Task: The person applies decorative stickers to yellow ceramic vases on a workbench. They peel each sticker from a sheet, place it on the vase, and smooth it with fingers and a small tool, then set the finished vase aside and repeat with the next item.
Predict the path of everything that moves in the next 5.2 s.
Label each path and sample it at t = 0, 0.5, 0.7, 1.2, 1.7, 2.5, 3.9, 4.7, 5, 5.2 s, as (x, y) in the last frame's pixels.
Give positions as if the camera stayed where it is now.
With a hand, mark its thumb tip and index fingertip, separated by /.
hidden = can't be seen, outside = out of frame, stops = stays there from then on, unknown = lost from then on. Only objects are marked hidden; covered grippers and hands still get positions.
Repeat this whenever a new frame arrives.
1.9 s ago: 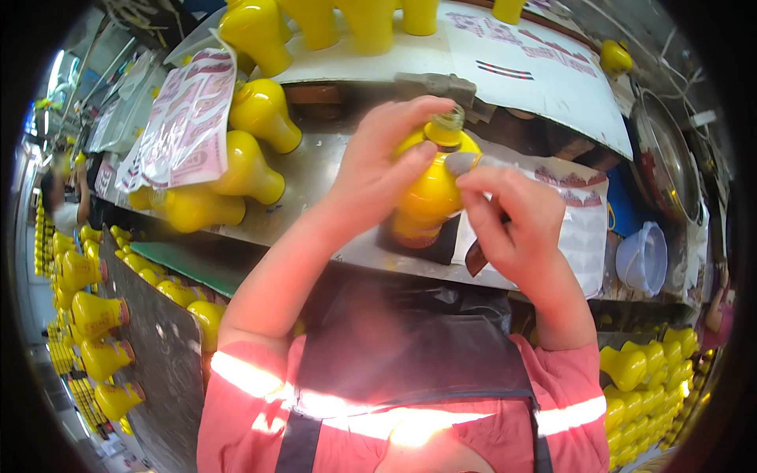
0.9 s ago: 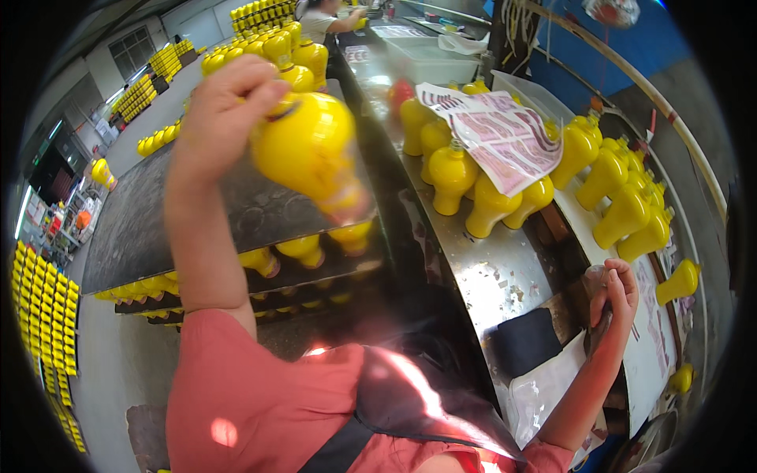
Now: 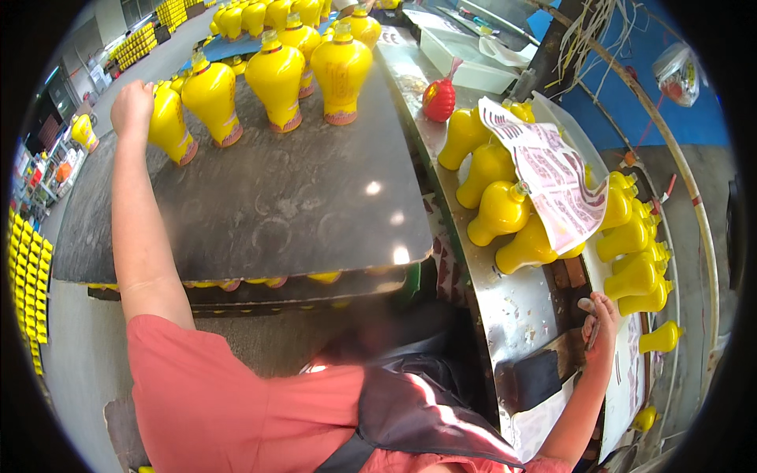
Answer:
yellow vase with red lettering: (169, 124) (384, 205) stops
yellow ceramic vase: (626, 235) (626, 235) (626, 235) (629, 243) (636, 278) (561, 343) (564, 347) (584, 359) stops
brown flat scraper: (590, 336) (585, 351) (585, 367) (561, 433) (557, 432) hidden (521, 467) outside (528, 469) (524, 454)
red patterned sticker strip: (575, 444) (575, 444) (575, 444) (575, 444) (575, 444) (575, 444) (555, 438) (561, 446) (579, 430) (584, 422)
left hand: (151, 84)/(141, 94) (163, 43)/(148, 42) outside (659, 243)/(664, 228) (663, 277)/(670, 265) (569, 362)/(576, 331) (567, 356)/(577, 317) (560, 423)/(556, 426) (579, 413)/(580, 416) (589, 403)/(591, 405)
right hand: (599, 297)/(595, 294) (592, 310)/(587, 308) (595, 326)/(591, 321) (575, 395)/(573, 388) (577, 397)/(573, 390) (560, 368)/(575, 370) (544, 451)/(543, 454) (552, 460)/(547, 463) (557, 443)/(561, 433) (552, 425)/(552, 419)

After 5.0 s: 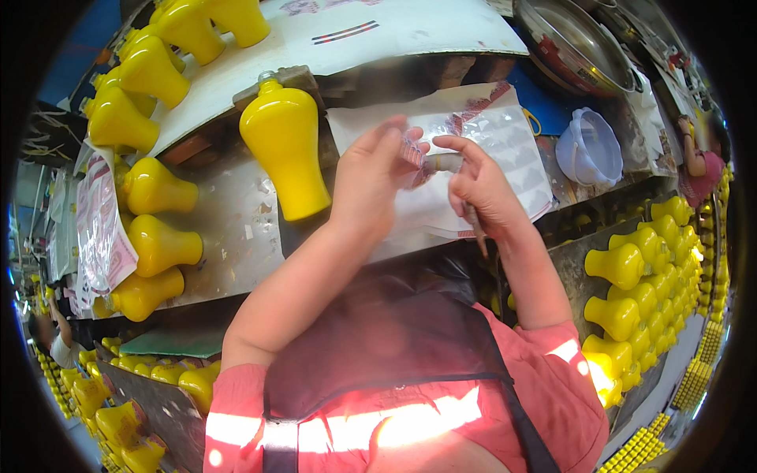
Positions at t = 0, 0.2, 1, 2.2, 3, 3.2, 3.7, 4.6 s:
brown flat scraper: (477, 229) (446, 233) (405, 227) (357, 222) (360, 237) (356, 238) (358, 234) (378, 235)
red patterned sticker strip: (416, 154) (392, 158) (297, 207) (301, 206) (295, 203) (294, 203) (296, 202) (304, 205)
left hand: (394, 129)/(404, 120) (366, 128)/(378, 113) (261, 211)/(255, 189) (313, 208)/(278, 170) (317, 215)/(279, 175) (315, 218)/(284, 179) (318, 211)/(281, 179) (304, 195)/(280, 160)
right hand: (442, 176)/(435, 148) (405, 184)/(401, 169) (401, 184)/(390, 176) (328, 183)/(337, 113) (325, 206)/(343, 125) (323, 210)/(340, 126) (325, 199)/(335, 120) (334, 189)/(342, 132)

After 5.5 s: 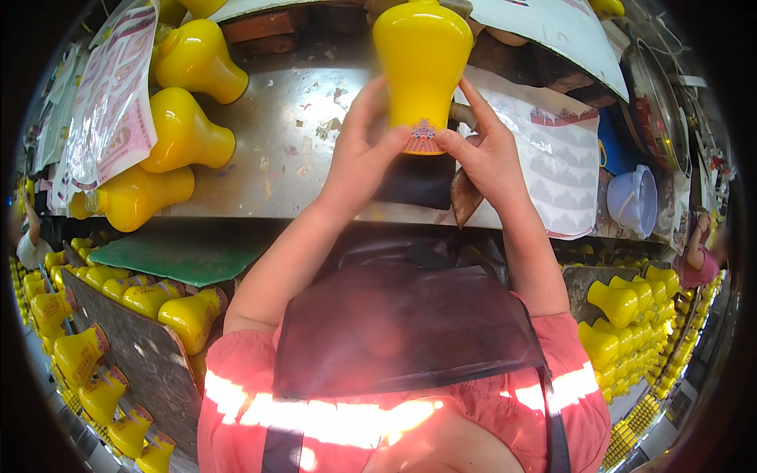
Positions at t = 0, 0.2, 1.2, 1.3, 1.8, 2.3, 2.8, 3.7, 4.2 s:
brown flat scraper: (465, 196) (465, 192) (465, 119) (468, 121) (463, 108) (457, 203) (452, 199) (455, 198) (440, 109)
left hand: (406, 129)/(382, 78) (406, 129)/(381, 78) (407, 141)/(381, 78) (406, 146)/(382, 82) (407, 152)/(392, 83) (379, 129)/(371, 90) (385, 125)/(378, 90) (410, 172)/(386, 113) (410, 171)/(388, 118)
right hand: (436, 133)/(459, 80) (457, 116)/(467, 80) (462, 129)/(468, 102) (461, 132)/(471, 104) (472, 121)/(474, 99) (448, 132)/(456, 100) (426, 137)/(449, 97) (429, 134)/(450, 95) (451, 128)/(449, 98)

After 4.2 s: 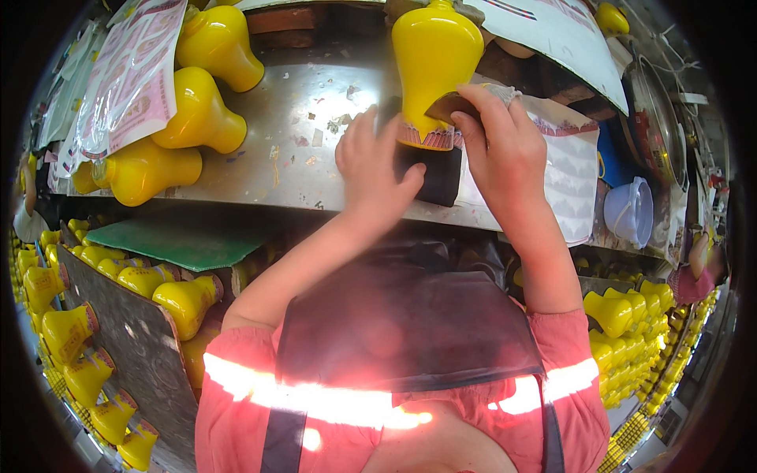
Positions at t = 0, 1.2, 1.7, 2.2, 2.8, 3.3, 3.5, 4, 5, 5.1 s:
brown flat scraper: (450, 109) (443, 243) (483, 206) (471, 196) (455, 203) (472, 193) (451, 201) (482, 198) (483, 195) (479, 193)
left hand: (416, 170)/(398, 117) (429, 146)/(423, 78) (417, 145)/(402, 76) (430, 141)/(393, 73) (419, 138)/(399, 76) (425, 146)/(402, 75) (428, 141)/(424, 77) (411, 150)/(401, 77) (419, 147)/(414, 133) (418, 146)/(413, 133)
right hand: (459, 128)/(459, 99) (446, 185)/(457, 127) (471, 130)/(460, 115) (447, 138)/(441, 128) (444, 132)/(450, 111) (448, 122)/(437, 112) (453, 129)/(450, 101) (457, 136)/(445, 118) (443, 135)/(438, 123) (448, 135)/(437, 125)

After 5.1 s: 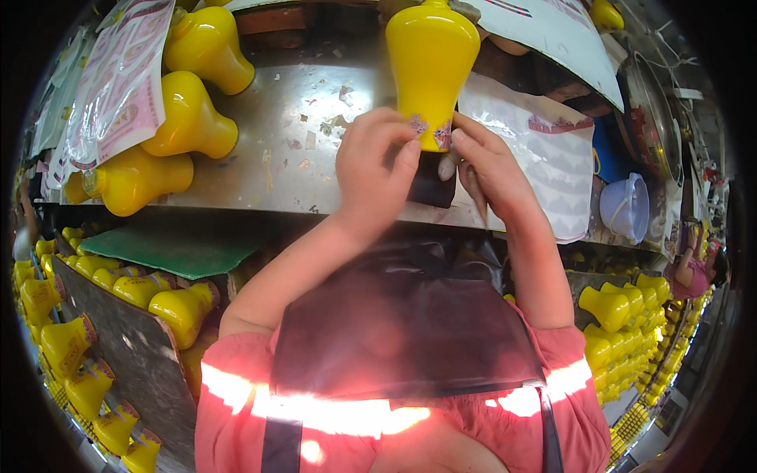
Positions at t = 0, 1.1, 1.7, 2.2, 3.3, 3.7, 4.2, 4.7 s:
brown flat scraper: (475, 194) (449, 204) (456, 192) (455, 198) (460, 194) (457, 100) (468, 108) (452, 91)
left hand: (414, 147)/(408, 135) (413, 158)/(408, 135) (404, 113)/(381, 67) (411, 112)/(382, 66) (421, 141)/(380, 79) (416, 149)/(384, 81) (421, 141)/(389, 81) (413, 147)/(398, 79)
right hand: (444, 136)/(432, 125) (431, 135)/(434, 119) (437, 125)/(429, 110) (434, 130)/(428, 108) (449, 126)/(438, 110) (459, 116)/(467, 90) (465, 124)/(468, 101) (456, 120)/(449, 92)

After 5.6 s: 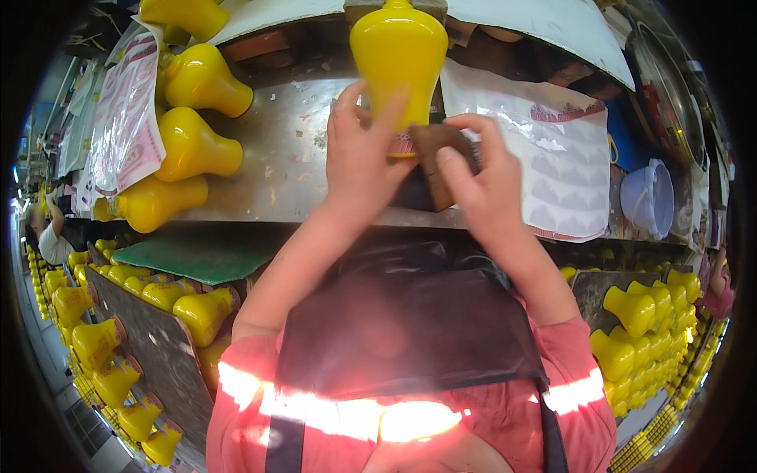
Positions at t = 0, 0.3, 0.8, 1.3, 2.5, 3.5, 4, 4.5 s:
brown flat scraper: (440, 161) (448, 162) (413, 124) (422, 163) (416, 174) (404, 127) (409, 133) (415, 133)
left hand: (406, 149)/(388, 85) (406, 152)/(384, 83) (411, 153)/(391, 83) (406, 150)/(386, 77) (399, 144)/(393, 85) (408, 153)/(375, 78) stops
right hand: (444, 153)/(449, 128) (448, 151)/(453, 128) (438, 127)/(422, 97) (432, 148)/(442, 122) (436, 159)/(440, 141) (425, 135)/(413, 114) (439, 132)/(430, 108) (447, 127)/(443, 102)

